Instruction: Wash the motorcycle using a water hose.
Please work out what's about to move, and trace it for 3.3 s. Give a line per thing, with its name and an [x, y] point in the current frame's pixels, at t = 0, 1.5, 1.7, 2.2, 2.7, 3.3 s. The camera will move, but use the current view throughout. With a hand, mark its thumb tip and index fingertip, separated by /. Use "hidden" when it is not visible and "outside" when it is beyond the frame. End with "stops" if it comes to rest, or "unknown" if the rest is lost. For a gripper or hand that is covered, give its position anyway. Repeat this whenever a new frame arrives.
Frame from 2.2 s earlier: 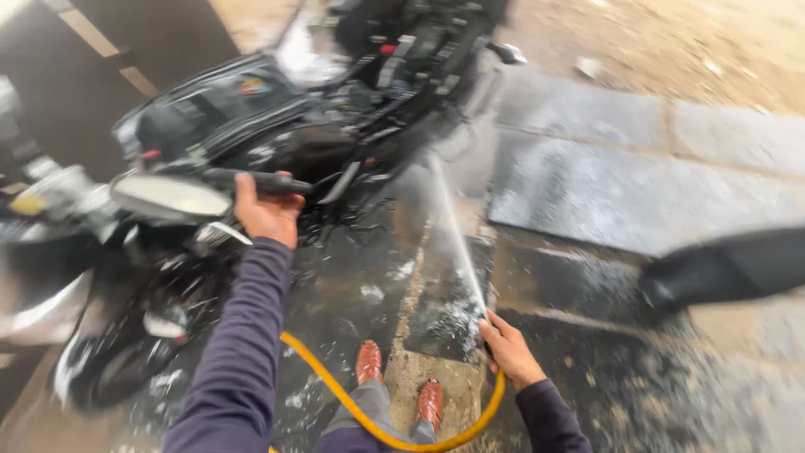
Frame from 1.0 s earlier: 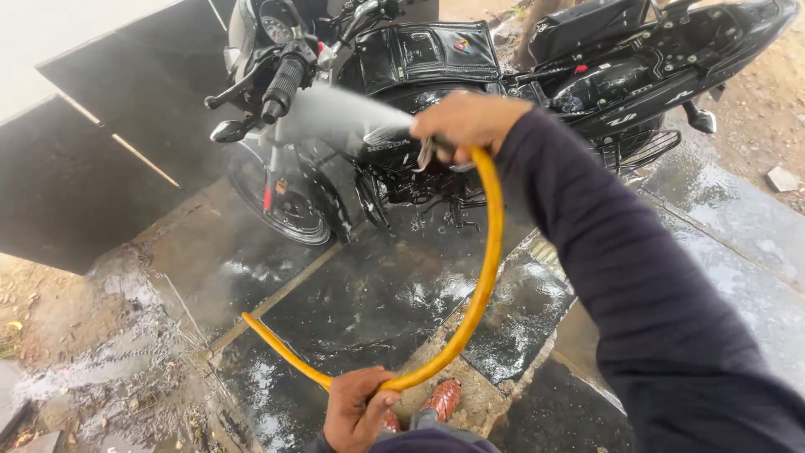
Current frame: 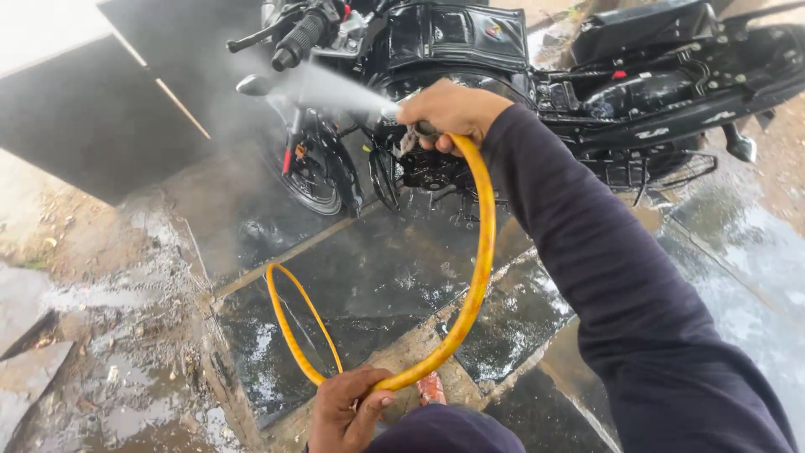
yellow water hose with spray nozzle: [478, 289] [409, 298] [401, 292] [383, 330] [390, 363] [391, 358]
left hand: [390, 392]/[389, 378] [340, 399]/[334, 392] [327, 392]/[324, 385] [308, 402]/[304, 397] [309, 416]/[301, 409] [316, 409]/[309, 402]
right hand: [401, 114]/[399, 122] [389, 156]/[387, 163] [389, 136]/[389, 142] [419, 221]/[418, 230] [435, 240]/[432, 240] [434, 232]/[432, 231]

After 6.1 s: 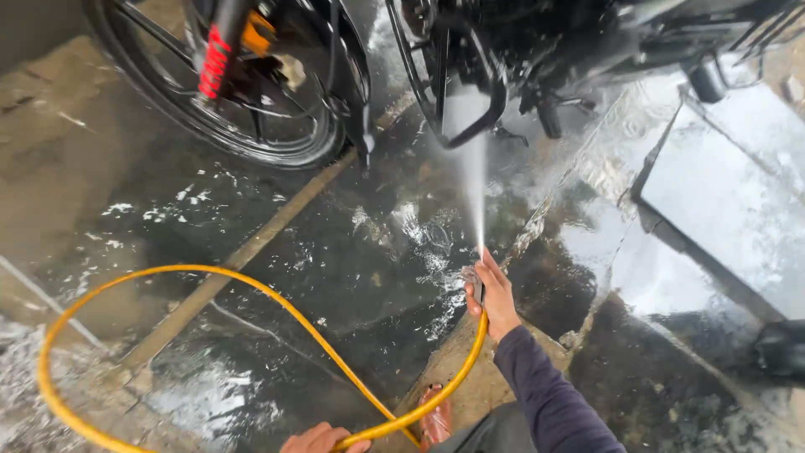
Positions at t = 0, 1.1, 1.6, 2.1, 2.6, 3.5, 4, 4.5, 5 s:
yellow water hose with spray nozzle: [434, 401] [419, 353] [423, 354] [424, 346] [424, 343] [422, 340] [423, 344] [424, 350] [423, 354]
left hand: [365, 435]/[348, 428] [354, 358]/[337, 348] [359, 360]/[343, 346] [363, 356]/[346, 344] [365, 355]/[345, 344] [369, 354]/[348, 344] [368, 357]/[347, 346] [364, 358]/[346, 346] [354, 365]/[337, 350]
right hand: [480, 267]/[482, 247] [474, 242]/[475, 223] [485, 247]/[489, 227] [491, 241]/[496, 224] [493, 238]/[497, 220] [484, 243]/[480, 241] [488, 242]/[488, 227] [489, 241]/[492, 222] [476, 241]/[473, 221]

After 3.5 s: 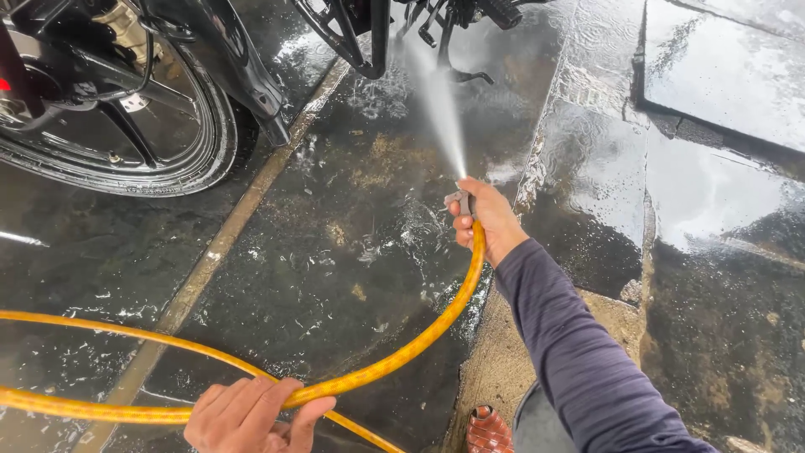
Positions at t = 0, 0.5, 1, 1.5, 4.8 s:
yellow water hose with spray nozzle: [418, 345] [421, 350] [425, 358] [425, 365] [617, 317]
left hand: [329, 393]/[290, 386] [330, 399]/[291, 391] [333, 402]/[297, 390] [326, 418]/[295, 402] unknown
right hand: [465, 181]/[461, 183] [469, 172]/[465, 161] [467, 165]/[465, 145] [447, 168]/[437, 150] [576, 181]/[538, 205]

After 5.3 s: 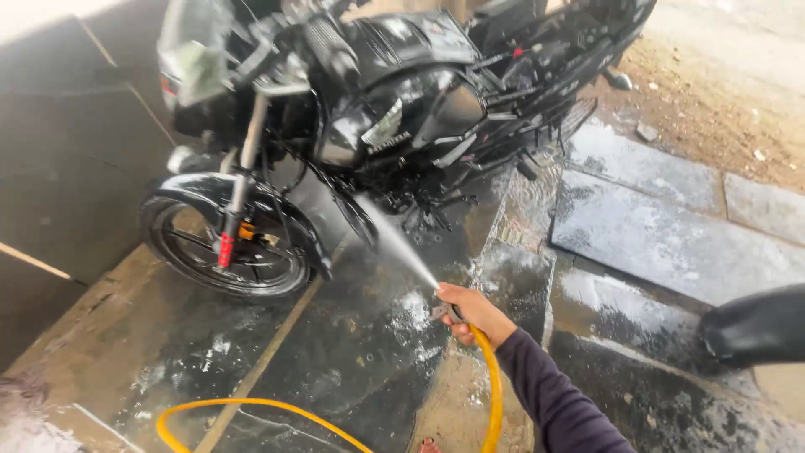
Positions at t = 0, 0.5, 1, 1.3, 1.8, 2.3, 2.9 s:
yellow water hose with spray nozzle: [496, 396] [642, 438] outside outside outside [797, 333] outside
right hand: [441, 295]/[438, 285] [434, 181]/[424, 182] [431, 156]/[430, 172] [445, 126]/[446, 152] outside [676, 205]/[643, 208] [747, 393]/[710, 358]

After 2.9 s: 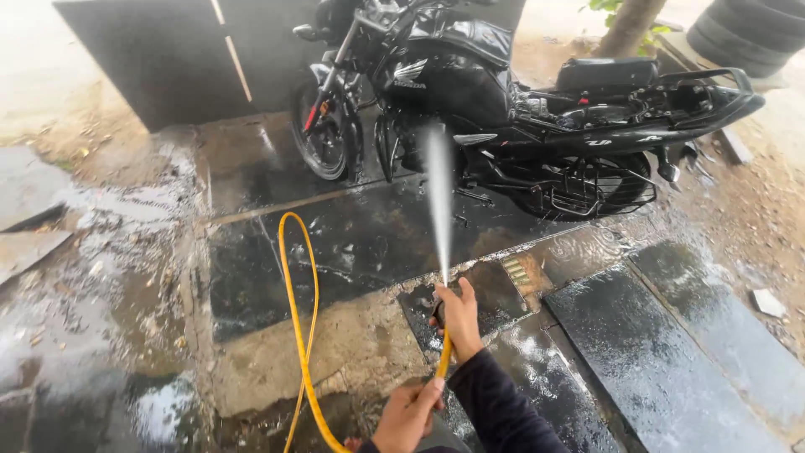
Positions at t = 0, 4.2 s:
yellow water hose with spray nozzle: [444, 359] outside
left hand: [437, 380]/[437, 410] outside
right hand: [442, 286]/[457, 278] outside

